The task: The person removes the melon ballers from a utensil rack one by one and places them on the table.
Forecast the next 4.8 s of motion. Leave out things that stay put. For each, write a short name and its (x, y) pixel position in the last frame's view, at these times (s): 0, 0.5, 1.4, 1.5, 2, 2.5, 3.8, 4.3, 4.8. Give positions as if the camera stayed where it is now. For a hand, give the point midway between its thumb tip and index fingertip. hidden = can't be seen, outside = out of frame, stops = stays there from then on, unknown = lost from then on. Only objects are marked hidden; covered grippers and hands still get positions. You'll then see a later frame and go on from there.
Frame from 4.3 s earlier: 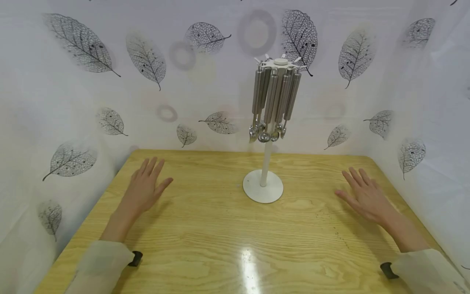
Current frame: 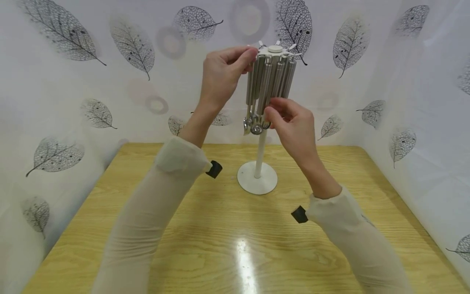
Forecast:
steel melon baller with large round scoop: (263, 93) (262, 93) (259, 97) (259, 97) (267, 103) (297, 119) (304, 168) (298, 180) (293, 186)
right hand: (267, 105) (261, 95) (257, 97) (257, 96) (264, 102) (294, 118) (303, 162) (297, 174) (292, 180)

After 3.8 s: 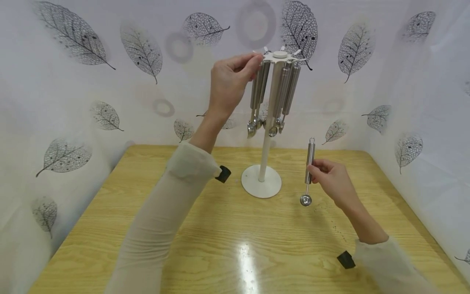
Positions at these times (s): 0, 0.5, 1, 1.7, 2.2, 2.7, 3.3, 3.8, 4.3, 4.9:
steel melon baller with large round scoop: (309, 171) (303, 184) (298, 190) (294, 193) stops
right hand: (308, 166) (302, 177) (296, 183) (292, 186) (289, 188) (290, 188) (292, 187) (299, 172) (295, 150) (289, 125)

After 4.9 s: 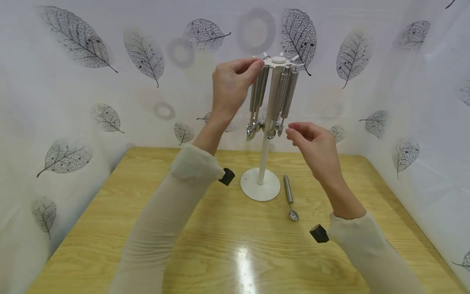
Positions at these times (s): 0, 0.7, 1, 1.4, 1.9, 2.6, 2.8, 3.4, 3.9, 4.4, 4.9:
steel melon baller with oval scoop: (279, 102) (279, 102) (278, 103) (276, 104) (277, 103) (284, 105) (289, 109) (318, 128) (337, 146) (334, 158) (321, 172)
right hand: (287, 129) (278, 113) (275, 112) (270, 111) (270, 108) (277, 112) (282, 115) (311, 135) (330, 152) (328, 163) (319, 174)

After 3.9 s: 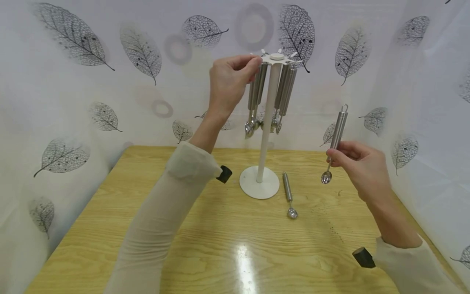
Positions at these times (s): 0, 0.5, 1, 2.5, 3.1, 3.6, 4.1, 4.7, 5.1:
steel melon baller with oval scoop: (336, 144) (332, 156) (320, 170) (302, 194) (300, 197) stops
right hand: (328, 149) (327, 161) (317, 172) (301, 194) (299, 196) (299, 196) (299, 197) (300, 194) (301, 184)

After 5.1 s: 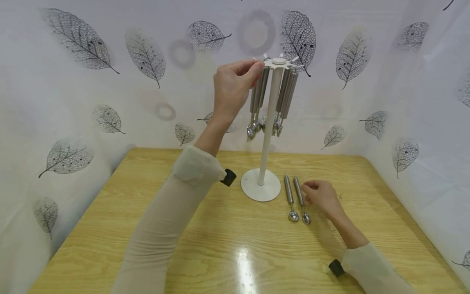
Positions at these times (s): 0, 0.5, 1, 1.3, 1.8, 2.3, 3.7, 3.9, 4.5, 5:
steel melon baller with fluted scoop: (288, 102) (288, 102) (288, 102) (288, 102) (288, 102) (287, 102) (317, 116) (325, 122) (335, 142) (327, 166)
right hand: (303, 186) (302, 162) (298, 140) (294, 126) (290, 110) (283, 104) (313, 118) (320, 125) (332, 142) (325, 163)

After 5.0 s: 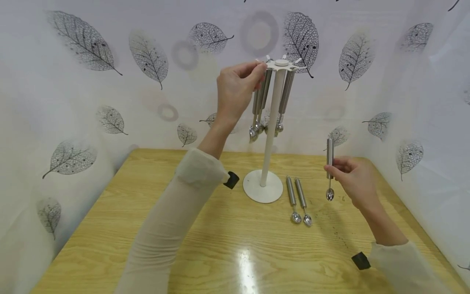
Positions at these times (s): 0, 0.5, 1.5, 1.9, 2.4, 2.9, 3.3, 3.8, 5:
steel melon baller with fluted scoop: (330, 167) (322, 183) (317, 199) (316, 202) (315, 203) stops
right hand: (328, 164) (320, 179) (315, 196) (315, 198) (312, 200) (311, 201) (311, 201) (312, 200) (314, 168)

